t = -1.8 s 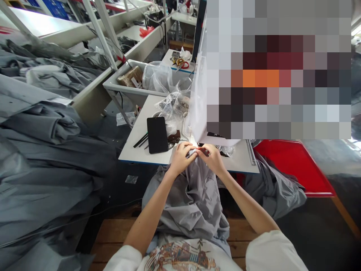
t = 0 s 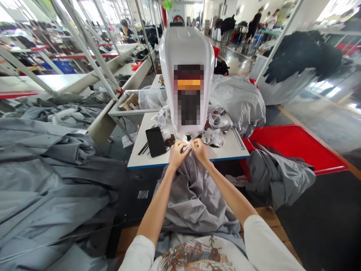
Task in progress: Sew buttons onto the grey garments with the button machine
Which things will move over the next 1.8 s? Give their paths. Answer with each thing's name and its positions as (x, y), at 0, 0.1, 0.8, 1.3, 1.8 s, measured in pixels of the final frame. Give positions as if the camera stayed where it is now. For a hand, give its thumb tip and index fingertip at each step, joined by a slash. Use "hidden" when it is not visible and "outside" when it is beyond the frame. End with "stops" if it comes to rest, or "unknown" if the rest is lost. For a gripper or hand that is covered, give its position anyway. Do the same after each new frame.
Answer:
grey garment: (195, 197) (197, 197) (197, 186) (200, 188) (202, 179)
left hand: (190, 149)/(189, 146) (189, 148)/(187, 144) (184, 147)/(182, 149) (185, 161)/(179, 170) (183, 184)/(188, 180)
right hand: (192, 142)/(193, 144) (193, 142)/(193, 144) (197, 136)/(196, 141) (201, 162)/(202, 162) (223, 180)/(226, 186)

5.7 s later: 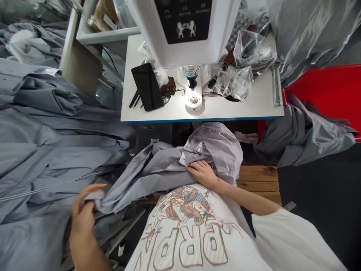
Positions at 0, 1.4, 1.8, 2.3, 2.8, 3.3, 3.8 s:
grey garment: (180, 164) hidden (203, 181) (202, 176) (209, 175) (208, 164) (207, 171)
left hand: (96, 193)/(104, 187) (175, 167)/(181, 165) (183, 169)/(186, 164) (175, 177)/(177, 174) (202, 168)/(200, 163) (178, 159)/(181, 159) (190, 178)/(187, 171)

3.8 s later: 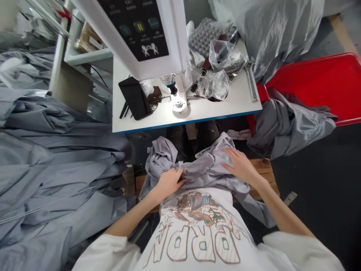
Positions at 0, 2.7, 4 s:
grey garment: (200, 169) (300, 148) (253, 181)
left hand: (185, 179)/(182, 172) (227, 161)/(231, 159) (239, 174)/(233, 172)
right hand: (223, 166)/(220, 156) outside (269, 228)/(268, 225)

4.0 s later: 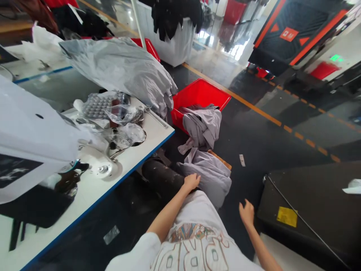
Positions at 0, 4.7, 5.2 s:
left hand: (199, 176)/(196, 178) (200, 186)/(192, 166) unknown

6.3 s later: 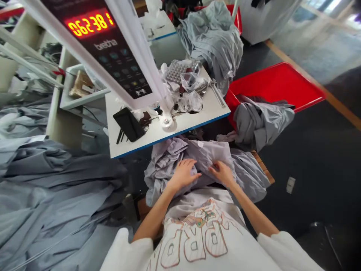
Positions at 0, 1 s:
grey garment: (189, 166) (183, 174)
left hand: (198, 174)/(196, 163) (174, 179)/(176, 176)
right hand: (212, 166)/(214, 164) (185, 158)/(179, 160)

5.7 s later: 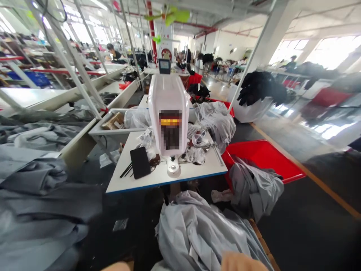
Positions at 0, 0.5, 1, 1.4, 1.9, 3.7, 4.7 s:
grey garment: (197, 233) (197, 233) (197, 236) (197, 239) (191, 247) hidden (197, 235)

